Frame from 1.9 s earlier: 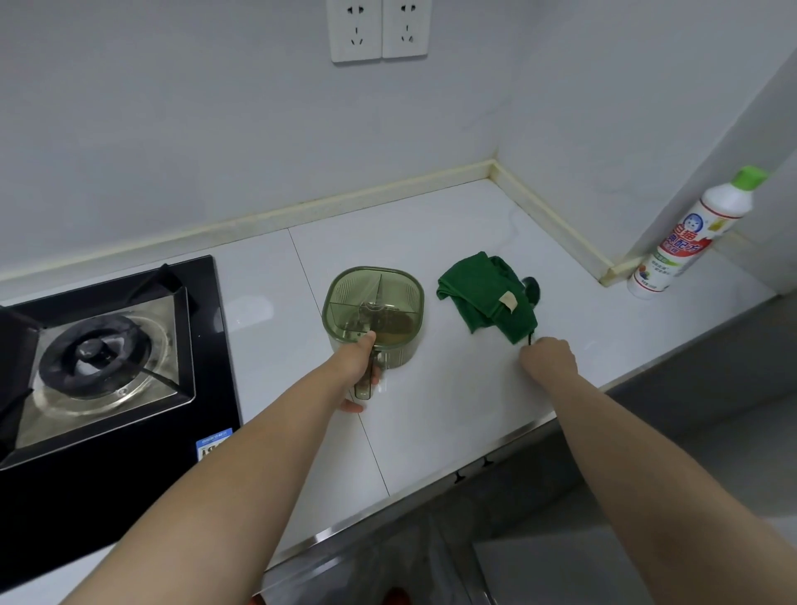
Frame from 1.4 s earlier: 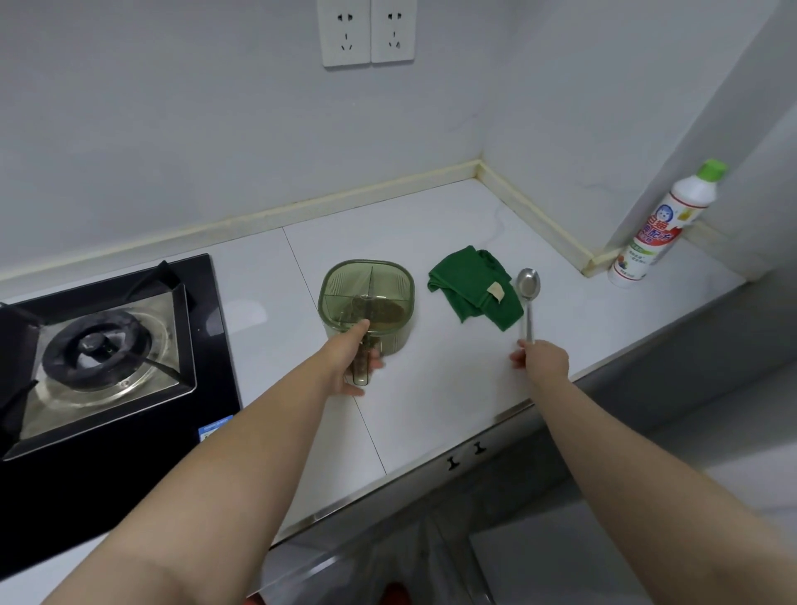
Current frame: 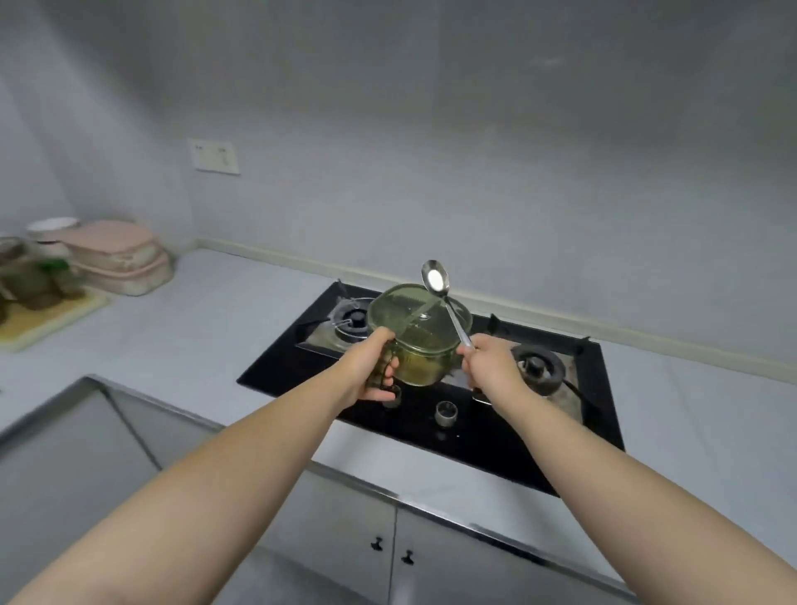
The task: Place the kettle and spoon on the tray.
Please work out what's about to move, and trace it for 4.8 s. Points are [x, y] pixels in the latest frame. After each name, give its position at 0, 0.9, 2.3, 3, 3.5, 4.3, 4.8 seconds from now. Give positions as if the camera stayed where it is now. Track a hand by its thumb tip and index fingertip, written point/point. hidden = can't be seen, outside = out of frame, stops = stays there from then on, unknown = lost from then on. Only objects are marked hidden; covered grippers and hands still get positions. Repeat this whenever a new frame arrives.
green translucent lidded container with handle: [420, 332] [153, 309] [46, 326] [65, 331] [65, 332] [53, 329] [18, 322]
metal spoon: [450, 308] [120, 267] outside outside outside outside hidden
left hand: [393, 335]/[397, 361] [71, 298]/[81, 322] outside outside outside outside outside
right hand: [465, 351]/[458, 357] [170, 300]/[160, 306] [37, 292]/[30, 298] [14, 249]/[18, 251] [28, 252]/[31, 261] [15, 289]/[28, 298] [32, 273]/[49, 258]

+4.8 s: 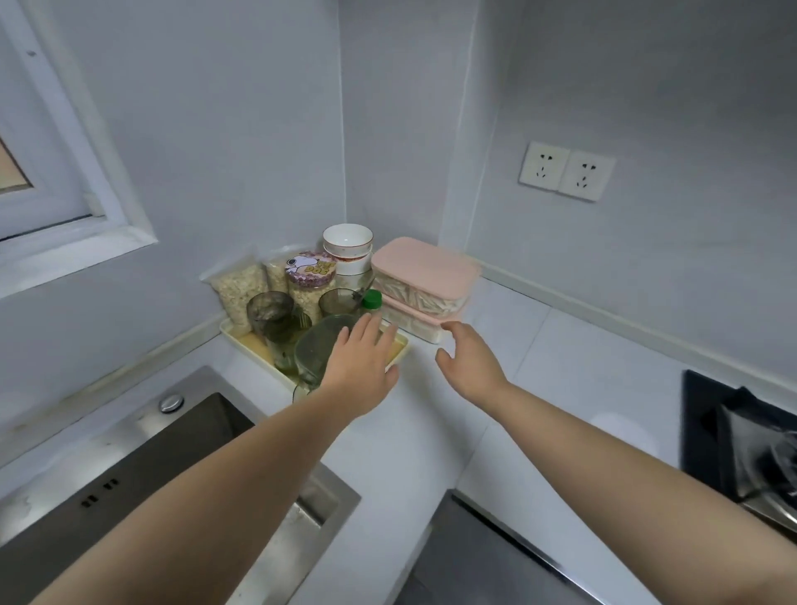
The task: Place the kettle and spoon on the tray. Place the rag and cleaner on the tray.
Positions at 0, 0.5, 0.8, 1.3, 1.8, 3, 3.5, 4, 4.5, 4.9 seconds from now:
left hand: [398, 357]/[393, 316] [622, 406]/[641, 341] outside unknown
right hand: [439, 347]/[445, 321] [661, 404]/[681, 359] outside unknown

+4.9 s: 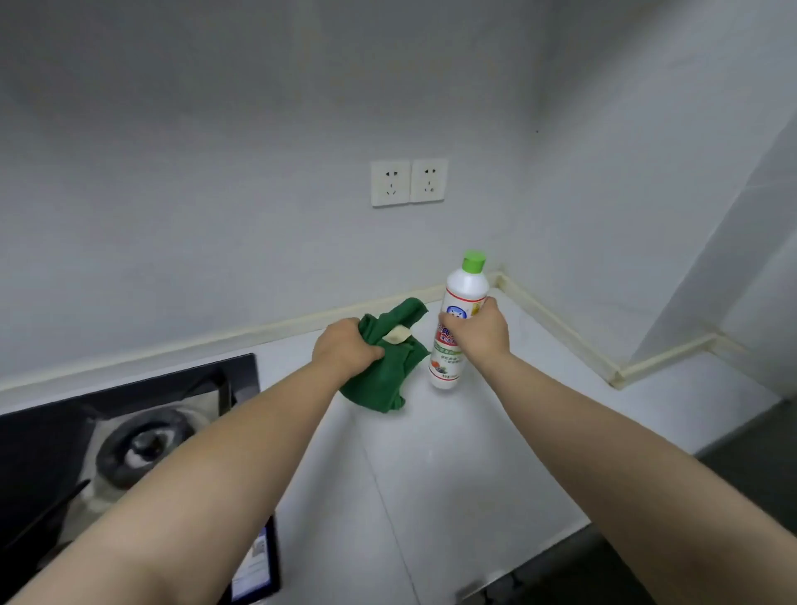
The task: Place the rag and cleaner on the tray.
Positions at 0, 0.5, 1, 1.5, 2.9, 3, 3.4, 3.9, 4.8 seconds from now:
green rag: [387, 357] [49, 493] outside outside hidden hidden hidden hidden hidden
white cleaner bottle with green cap: [457, 323] [107, 425] outside outside hidden hidden hidden hidden hidden
left hand: [382, 350]/[371, 343] [51, 468]/[40, 464] outside outside unknown
right hand: [442, 314]/[467, 308] [101, 416]/[145, 383] outside outside unknown

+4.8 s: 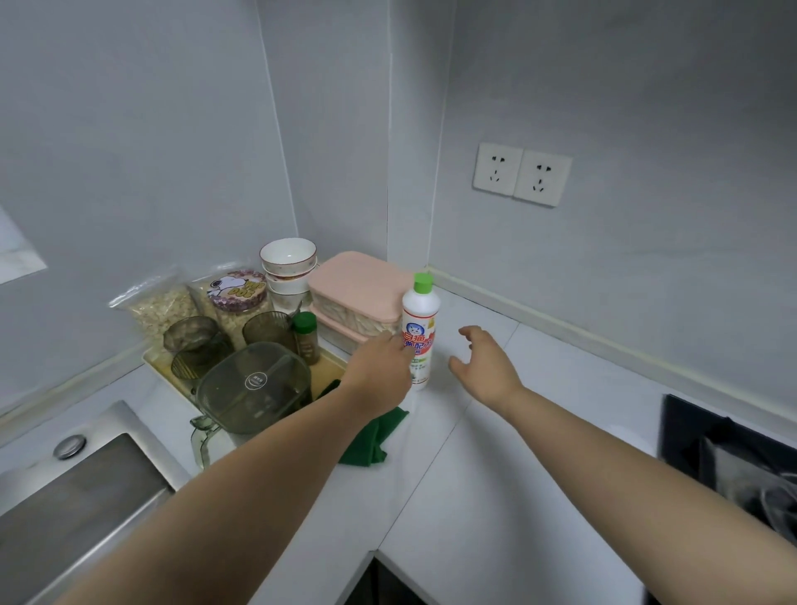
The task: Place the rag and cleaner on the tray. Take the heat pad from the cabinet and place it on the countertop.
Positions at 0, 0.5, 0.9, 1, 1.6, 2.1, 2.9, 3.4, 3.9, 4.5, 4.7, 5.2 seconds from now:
left hand: [410, 359]/[413, 343] [500, 401]/[505, 346] [674, 338]/[704, 220] [698, 272]/[741, 123] unknown
right hand: [451, 357]/[463, 327] [562, 410]/[567, 360] [785, 353]/outside outside unknown

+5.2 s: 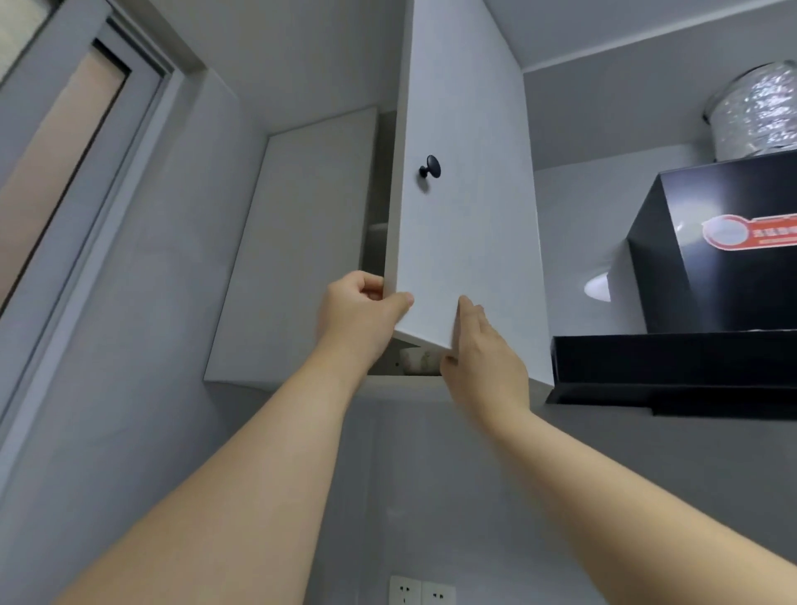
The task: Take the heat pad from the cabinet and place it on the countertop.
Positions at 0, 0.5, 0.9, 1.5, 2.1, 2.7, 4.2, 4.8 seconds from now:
white cabinet door with black knob: [467, 193] [519, 180] [547, 177] [588, 233] stops
white bowl with floral pattern: [421, 361] [421, 361] [421, 361] [421, 361] [421, 361] [426, 359] [482, 361] [470, 364]
left hand: [410, 293]/[399, 288] [495, 284]/[494, 308] [479, 344]/[490, 354] [403, 363]/[412, 369] [395, 366]/[395, 378] [413, 377]/[405, 381] [385, 356]/[370, 368] [376, 367]/[380, 375]
right hand: [446, 350]/[466, 289] [539, 330]/[547, 283] [577, 331]/[579, 314] [470, 387]/[468, 398] [442, 356]/[450, 338] [437, 356]/[447, 353] [492, 360]/[497, 356] [474, 351]/[479, 366]

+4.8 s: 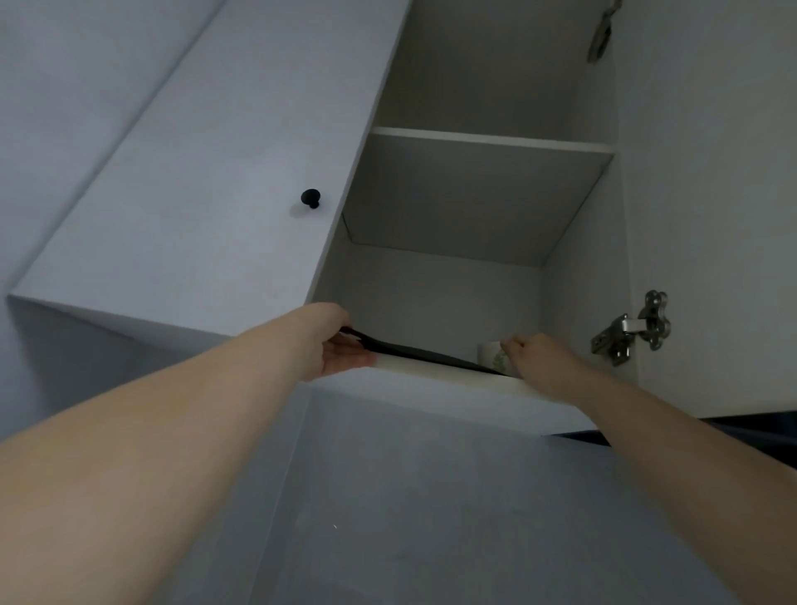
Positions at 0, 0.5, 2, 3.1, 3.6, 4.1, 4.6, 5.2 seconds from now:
white bowl with floral pattern: [497, 357] [506, 353] [519, 351] hidden [536, 349] [515, 350] [526, 327] [536, 322]
flat black heat pad with handle: [423, 355] [446, 356] [462, 344] [477, 337] [474, 351] [454, 345] [457, 339] [476, 298]
left hand: [354, 329]/[362, 344] [378, 325]/[384, 345] [384, 293]/[391, 298] [410, 291]/[428, 344] [362, 325]/[390, 333] [334, 320]/[365, 322] [349, 290]/[380, 294] [357, 208]/[381, 220]
right hand: [511, 337]/[510, 362] [509, 344]/[524, 344] [510, 340]/[526, 353] [538, 351]/[560, 365] [555, 288]/[535, 314] [527, 347]/[533, 350] [548, 314]/[552, 318] [554, 302]/[561, 304]

